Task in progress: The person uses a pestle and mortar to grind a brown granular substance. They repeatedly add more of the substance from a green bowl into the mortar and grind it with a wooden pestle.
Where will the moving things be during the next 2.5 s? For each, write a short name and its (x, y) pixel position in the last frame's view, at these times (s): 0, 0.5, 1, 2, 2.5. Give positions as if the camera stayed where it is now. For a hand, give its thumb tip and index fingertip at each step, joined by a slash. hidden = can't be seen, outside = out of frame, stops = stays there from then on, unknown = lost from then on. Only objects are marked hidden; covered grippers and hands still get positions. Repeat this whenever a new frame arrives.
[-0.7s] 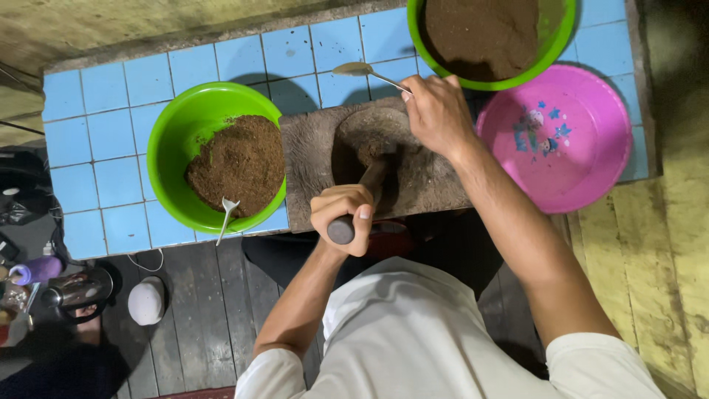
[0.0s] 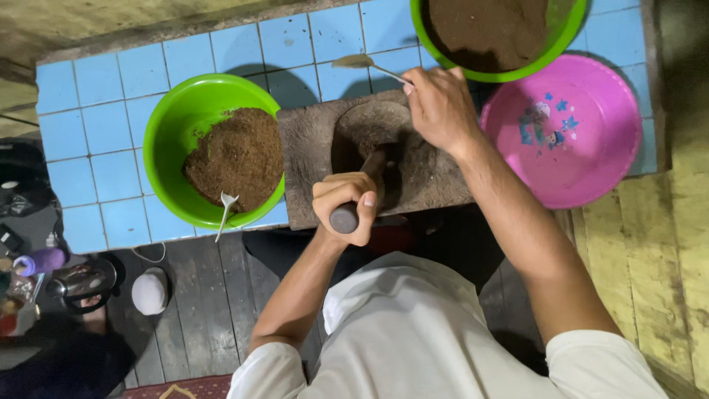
wooden pestle: (363, 183) (353, 179) (356, 197) (336, 196) (351, 186)
left hand: (372, 192)/(357, 214) (355, 206)/(348, 222) (360, 205)/(352, 221) (324, 214)/(319, 232) (351, 191)/(344, 213)

